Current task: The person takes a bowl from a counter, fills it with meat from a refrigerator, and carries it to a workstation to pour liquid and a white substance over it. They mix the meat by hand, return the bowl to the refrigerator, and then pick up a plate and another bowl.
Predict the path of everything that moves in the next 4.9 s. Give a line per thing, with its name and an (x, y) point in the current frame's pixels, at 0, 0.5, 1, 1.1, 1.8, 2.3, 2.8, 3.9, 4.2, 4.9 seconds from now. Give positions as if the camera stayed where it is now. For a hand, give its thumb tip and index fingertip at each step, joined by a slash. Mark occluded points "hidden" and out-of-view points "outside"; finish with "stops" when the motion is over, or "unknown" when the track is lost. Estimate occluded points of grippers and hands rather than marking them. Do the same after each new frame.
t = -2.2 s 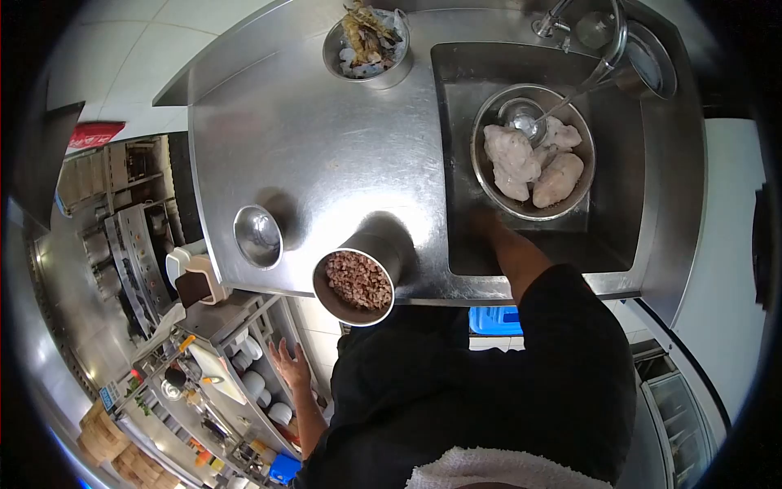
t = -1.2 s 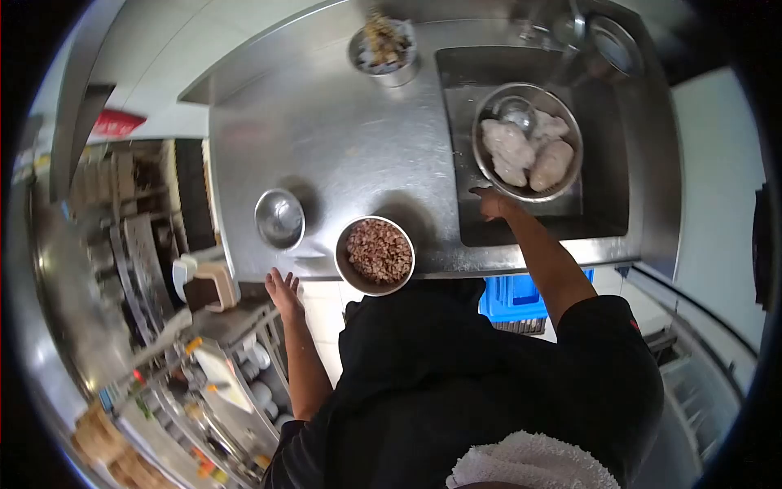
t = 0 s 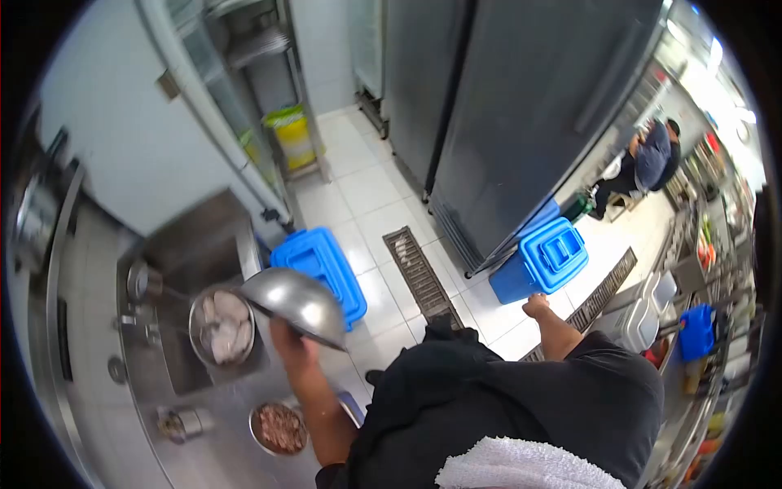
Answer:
small steel mixing bowl: (296, 306) (597, 128) (496, 81) (430, 65) (278, 118) (296, 181) (333, 201) (455, 149) (479, 131) (495, 134)
steel refrigerator door: (538, 122) (519, 73) (462, 81) (443, 63) (369, 80) (395, 76) stops
left hand: (291, 322)/(287, 295) (584, 103)/(577, 101) (517, 84)/(524, 75) (456, 69)/(473, 62) (297, 114)/(307, 107) (304, 188)/(306, 183) (339, 218)/(346, 215) (442, 158)/(439, 161) (473, 136)/(468, 142) (482, 134)/(487, 146)
right hand: (525, 306)/(529, 301) (538, 355)/(538, 358) (532, 364)/(531, 367) (538, 360)/(538, 364) (496, 202)/(498, 200) (489, 165)/(489, 159) (541, 150)/(550, 151) (505, 130)/(513, 121) (510, 126)/(518, 120) (519, 127)/(519, 130)

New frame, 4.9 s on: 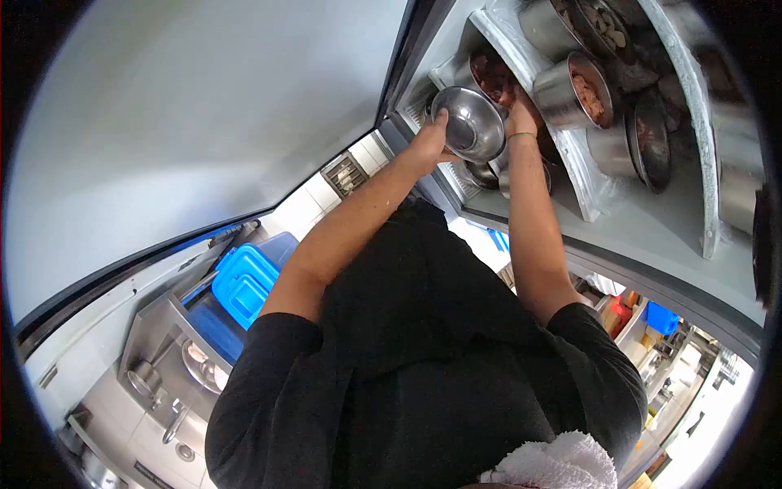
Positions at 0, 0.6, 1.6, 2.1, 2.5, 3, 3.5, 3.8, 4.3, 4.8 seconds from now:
small steel mixing bowl: (469, 123) (448, 126) (434, 128) (431, 124) (438, 123) (437, 120) (441, 124) (441, 124) (441, 125) (431, 126)
portion of raw red meat slices: (499, 88) (447, 131) (429, 132) (429, 128) (436, 127) (437, 123) (438, 128) (436, 128) (434, 131) (429, 131)
left hand: (443, 110)/(452, 120) (422, 111)/(441, 118) (404, 113)/(419, 120) (400, 111)/(420, 117) (407, 109)/(425, 114) (404, 106)/(420, 111) (411, 110)/(420, 107) (409, 111)/(421, 111) (407, 112)/(421, 113) (399, 117)/(419, 121)
right hand: (518, 83)/(513, 80) (455, 137)/(458, 111) (454, 134)/(446, 127) (445, 115)/(441, 102) (453, 112)/(453, 118) (470, 102)/(458, 102) (451, 120)/(444, 115) (462, 127)/(457, 105) (453, 127)/(445, 125) (482, 72)/(482, 72)

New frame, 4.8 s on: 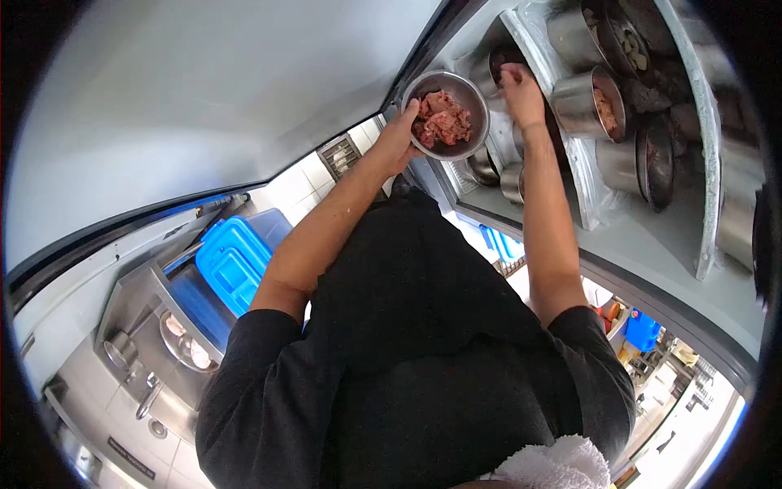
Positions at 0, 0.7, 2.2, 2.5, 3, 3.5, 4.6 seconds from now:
small steel mixing bowl: (445, 115) (435, 115) (431, 136) (431, 143) (466, 215) (514, 319) (614, 289)
steel refrigerator door: (214, 100) (214, 100) (214, 100) (214, 100) (214, 100) (248, 108) (565, 283)
portion of raw red meat slices: (442, 120) (433, 120) (426, 137) (427, 148) (461, 215) (511, 317) (613, 288)
left hand: (414, 101)/(433, 108) (404, 102)/(420, 108) (404, 115)/(415, 121) (404, 124)/(417, 130) (432, 188)/(443, 192) (137, 240)/(140, 216) (483, 229)/(480, 225)
right hand: (502, 70)/(501, 70) (467, 66)/(488, 69) (438, 134)/(425, 121) (448, 154)/(435, 128) (491, 231)/(494, 228) (519, 334)/(519, 331) (611, 301)/(611, 300)

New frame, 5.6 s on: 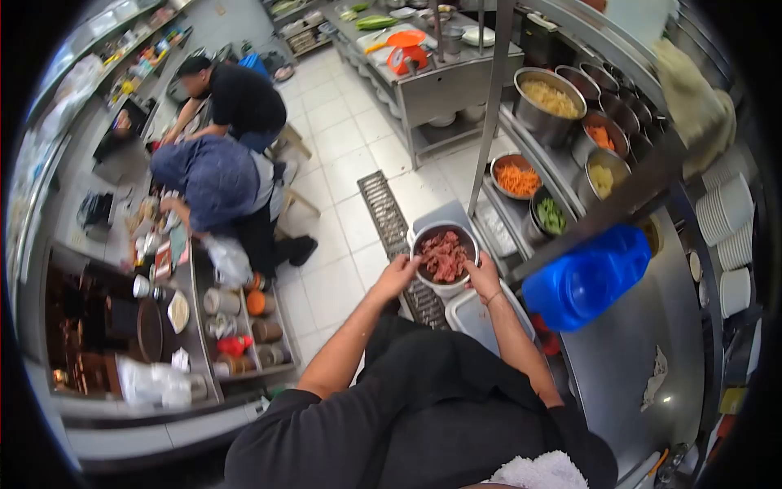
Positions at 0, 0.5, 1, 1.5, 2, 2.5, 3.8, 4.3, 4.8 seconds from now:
small steel mixing bowl: (445, 256) (408, 107) (398, 30) (399, 34) (398, 34) (403, 34) (506, 247) (499, 234) (480, 212)
portion of raw red meat slices: (444, 257) (407, 108) (399, 32) (400, 36) (399, 36) (402, 35) (504, 246) (498, 234) (480, 212)
squeeze bottle of yellow liquid: hidden outside outside outside outside outside hidden (436, 66) (437, 130)
left hand: (415, 261)/(411, 261) (388, 107)/(389, 109) (388, 33)/(390, 34) (391, 39)/(392, 42) stops
right hand: (466, 262)/(466, 257) (480, 235)/(482, 238) (490, 397)/(490, 399) (446, 429)/(444, 429) (446, 427)/(444, 429) (483, 360)/(482, 362) (510, 275)/(517, 269) (509, 257)/(518, 254) (494, 228)/(497, 228)

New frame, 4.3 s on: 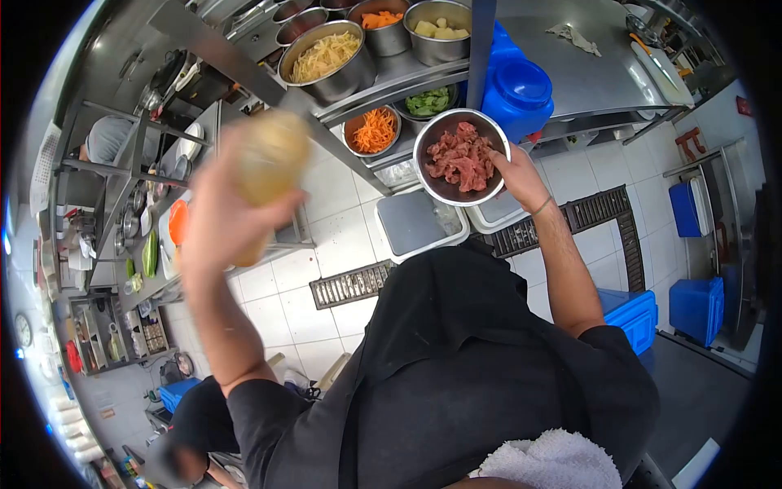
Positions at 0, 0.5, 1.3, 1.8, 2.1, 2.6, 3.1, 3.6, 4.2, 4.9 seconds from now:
small steel mixing bowl: (462, 156) (429, 172) (429, 174) (430, 177) (431, 177) (440, 181) (484, 185) (615, 207) (686, 243) (726, 255)
portion of raw red meat slices: (461, 158) (429, 172) (429, 174) (431, 178) (430, 179) (438, 182) (482, 185) (615, 209) (678, 236) (721, 250)
squeeze bottle of yellow liquid: (263, 171) (323, 202) (316, 201) (320, 208) (314, 209) (115, 19) outside hidden hidden hidden
left hand: (298, 194)/(271, 131) (346, 193)/(356, 171) (337, 188)/(347, 173) (341, 200)/(348, 189) (341, 211)/(336, 183) unknown
right hand: (492, 151)/(484, 141) (455, 160)/(449, 158) (456, 164)/(449, 159) (456, 167)/(450, 161) (457, 170)/(449, 167) (466, 177)/(460, 169) (512, 192)/(504, 187) (632, 215)/(622, 212) (675, 232)/(677, 227) (716, 251)/(720, 247)

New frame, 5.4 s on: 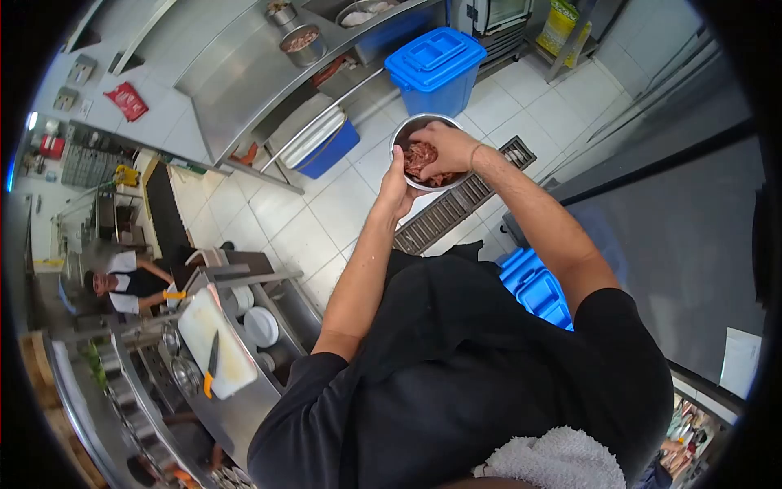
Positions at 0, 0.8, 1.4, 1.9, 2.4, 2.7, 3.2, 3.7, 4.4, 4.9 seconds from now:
small steel mixing bowl: (431, 152) (471, 104) (524, 266) (521, 257) (541, 193) (584, 133) (584, 106) (577, 108) (618, 131) (617, 139)
steel refrigerator door: (623, 153) (623, 153) (634, 134) (686, 87) (605, 11) outside stops
portion of raw red meat slices: (424, 160) (468, 105) (522, 262) (520, 252) (540, 188) (582, 130) (583, 106) (577, 108) (616, 130) (618, 132)
left hand: (396, 146)/(424, 150) (447, 74)/(469, 98) (721, 92)/(707, 65) unknown
right hand: (432, 164)/(419, 140) (496, 112)/(505, 115) (525, 291)/(527, 297) (517, 280)/(518, 287) (544, 210)/(544, 220) (594, 149)/(595, 155) (606, 114)/(602, 119) (661, 167)/(661, 174) (663, 175)/(663, 183) (633, 140)/(636, 141)

